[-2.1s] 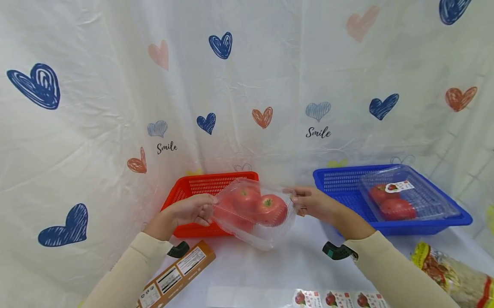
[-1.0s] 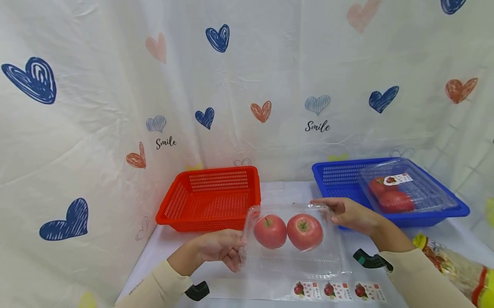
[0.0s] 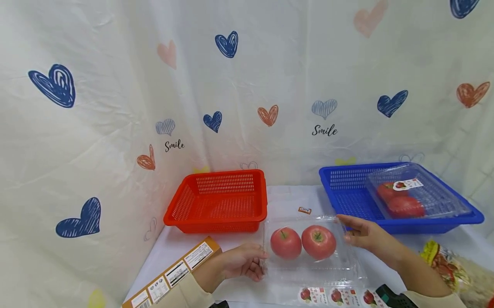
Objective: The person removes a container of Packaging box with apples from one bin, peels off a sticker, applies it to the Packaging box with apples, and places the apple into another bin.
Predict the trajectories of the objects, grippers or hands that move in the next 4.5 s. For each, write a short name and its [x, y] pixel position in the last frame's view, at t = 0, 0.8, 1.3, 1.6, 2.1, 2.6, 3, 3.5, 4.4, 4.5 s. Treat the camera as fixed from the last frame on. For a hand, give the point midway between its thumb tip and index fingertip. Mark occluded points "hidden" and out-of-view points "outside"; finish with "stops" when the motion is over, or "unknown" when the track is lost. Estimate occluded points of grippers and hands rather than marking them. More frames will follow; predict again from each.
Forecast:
clear plastic box with two apples: [309, 249] [305, 245] [303, 239] [302, 238] [304, 237] stops
sticker backing strip: [303, 295] [303, 295] [303, 295] [303, 295] [303, 295] [303, 295] [303, 293] [285, 291] [291, 299] [290, 300]
left hand: [272, 259] [274, 255] [275, 248] [276, 246] [277, 245] [268, 260] [277, 291] [281, 295] [307, 301] [307, 301]
right hand: [348, 226] [350, 238] [348, 237] [350, 235] [350, 236] [361, 252] [358, 258] [358, 275] [325, 301] [316, 302]

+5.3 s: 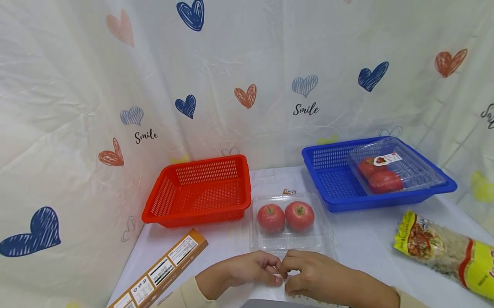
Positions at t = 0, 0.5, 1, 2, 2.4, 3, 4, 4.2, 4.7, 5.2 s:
sticker backing strip: [277, 290] [281, 289] [284, 285] [289, 291] stops
apple label sticker: hidden hidden hidden [309, 263] [302, 255] [293, 242] [289, 221] [288, 218] stops
left hand: [289, 283] [282, 285] [281, 284] [281, 282] [288, 262] [289, 249] [294, 234] [294, 231] stops
right hand: [293, 295] [303, 290] [312, 280] [320, 252] [313, 244] [306, 233] [293, 209] [293, 205] stops

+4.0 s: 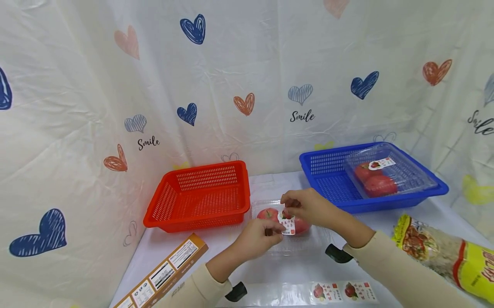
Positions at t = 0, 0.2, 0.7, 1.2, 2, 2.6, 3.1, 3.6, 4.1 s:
right hand: [290, 211] [290, 207] [289, 206] [289, 207] [289, 208] [289, 210] [289, 211] [291, 218] [294, 225]

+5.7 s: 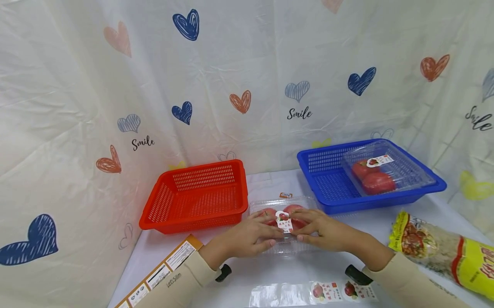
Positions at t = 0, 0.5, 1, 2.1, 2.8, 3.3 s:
left hand: [287, 241] [275, 246] [250, 239] [258, 232] [258, 256] [256, 251]
right hand: [302, 238] [302, 238] [303, 212] [333, 237] [303, 205] [303, 212]

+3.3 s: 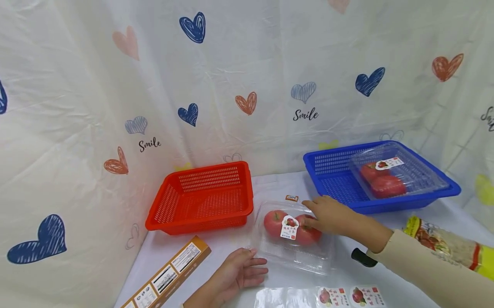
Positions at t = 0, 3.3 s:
clear plastic box with two apples: [294, 234] [325, 163]
left hand: [261, 254] [307, 163]

